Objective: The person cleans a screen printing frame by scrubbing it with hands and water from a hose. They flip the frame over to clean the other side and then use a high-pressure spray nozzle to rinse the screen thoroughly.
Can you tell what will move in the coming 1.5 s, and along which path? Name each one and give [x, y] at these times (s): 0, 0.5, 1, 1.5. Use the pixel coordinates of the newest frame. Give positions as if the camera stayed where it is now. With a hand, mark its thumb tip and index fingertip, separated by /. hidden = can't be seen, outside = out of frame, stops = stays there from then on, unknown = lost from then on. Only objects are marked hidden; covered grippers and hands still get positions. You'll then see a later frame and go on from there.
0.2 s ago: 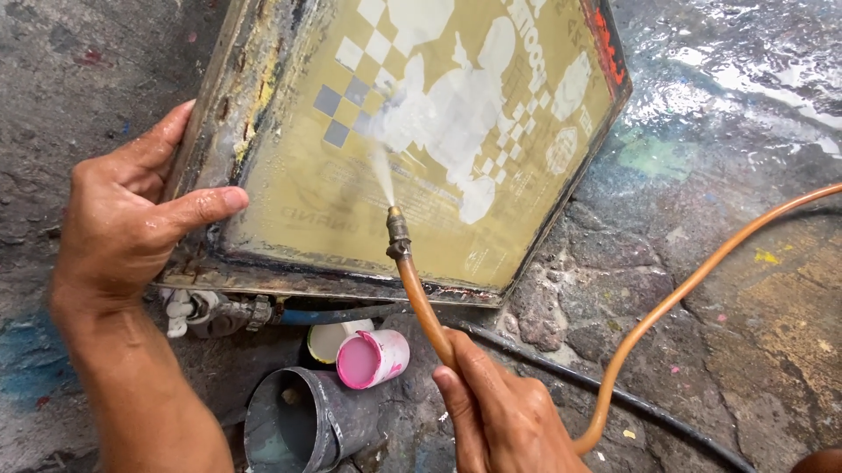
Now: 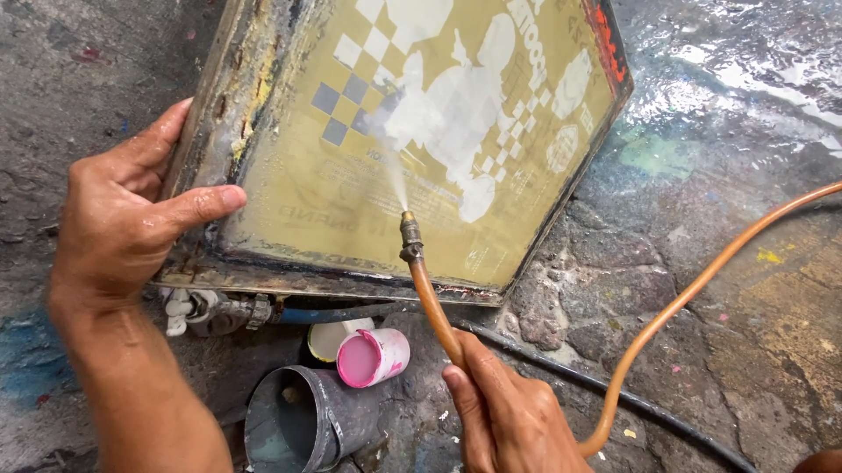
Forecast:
orange hose with spray nozzle: [426, 293] [453, 309] [448, 282] [452, 250]
right hand: [453, 377]/[445, 335] [473, 379]/[469, 341] [471, 360]/[468, 319] [472, 334]/[469, 294]

